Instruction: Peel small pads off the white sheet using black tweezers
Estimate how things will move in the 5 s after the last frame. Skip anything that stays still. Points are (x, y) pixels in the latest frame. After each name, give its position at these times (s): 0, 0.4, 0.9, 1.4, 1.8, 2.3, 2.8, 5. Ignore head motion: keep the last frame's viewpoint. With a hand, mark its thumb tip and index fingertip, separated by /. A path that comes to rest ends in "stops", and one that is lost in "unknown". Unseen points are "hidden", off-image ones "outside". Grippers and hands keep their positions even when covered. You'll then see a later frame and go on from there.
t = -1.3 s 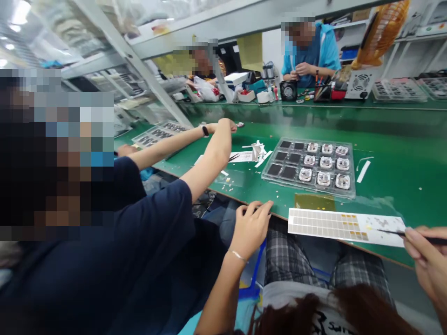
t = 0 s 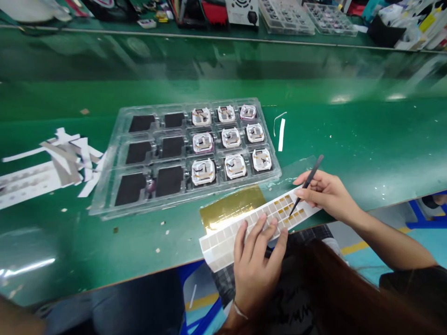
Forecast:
black tweezers: (307, 185) (308, 186) (297, 185) (297, 185) (297, 185) (298, 185) (298, 185) hidden
white sheet of small pads: (260, 224) (259, 226) (257, 227) (259, 227) (258, 227) (258, 228) (259, 228) (258, 237)
left hand: (278, 240)/(287, 234) (280, 239)/(290, 230) (280, 238)/(291, 230) (279, 238)/(291, 230) (279, 237)/(291, 230) (280, 238)/(291, 229) (280, 237)/(291, 229) (260, 250)/(265, 233)

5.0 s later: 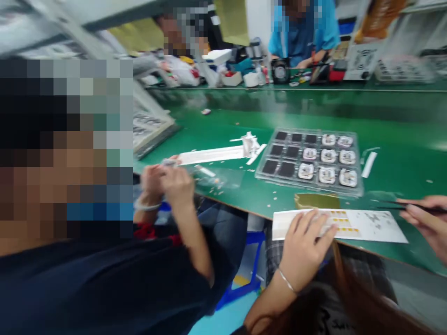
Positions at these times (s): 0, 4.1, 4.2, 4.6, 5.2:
black tweezers: hidden (391, 212) (397, 205) (386, 205) (380, 205)
white sheet of small pads: (338, 225) (340, 234) (340, 234) (332, 234) (340, 240)
left hand: (331, 239)/(338, 230) (242, 196)/(242, 187) (288, 242)/(286, 235) (335, 241)/(345, 228) (337, 248)/(351, 237)

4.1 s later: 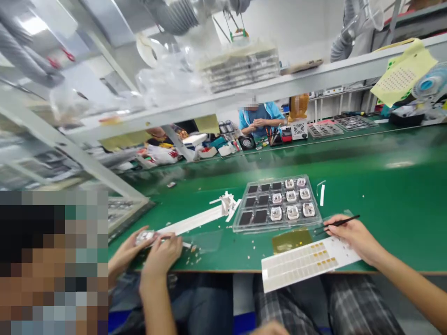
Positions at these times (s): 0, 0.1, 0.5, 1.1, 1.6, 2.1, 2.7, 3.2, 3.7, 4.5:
black tweezers: (338, 223) (336, 216) (334, 219) (331, 221) (330, 225) (329, 225) (329, 225) (330, 226) (335, 222) (331, 230)
white sheet of small pads: (311, 262) (311, 262) (308, 265) (314, 267) (311, 268) (310, 268) (310, 267) (309, 268) (308, 267) (303, 267)
left hand: (215, 252)/(216, 245) (264, 285)/(264, 281) (314, 271)/(317, 253) (317, 277)/(323, 260) (322, 283)/(323, 261) (324, 285)/(324, 262) (321, 284)/(323, 261) (324, 284)/(324, 261) (321, 280)/(316, 265) (316, 283)/(315, 267)

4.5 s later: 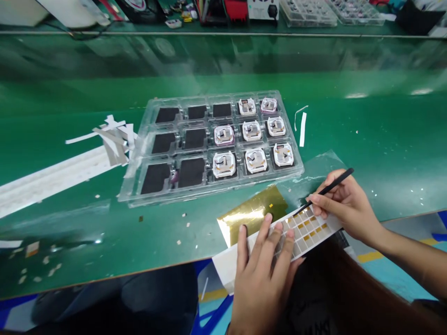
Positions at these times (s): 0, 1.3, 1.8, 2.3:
black tweezers: (323, 192) (323, 190) (329, 187) (319, 180)
right hand: (313, 197)/(328, 185) (311, 195)/(327, 183) (318, 191)/(335, 179) (307, 183)/(323, 173)

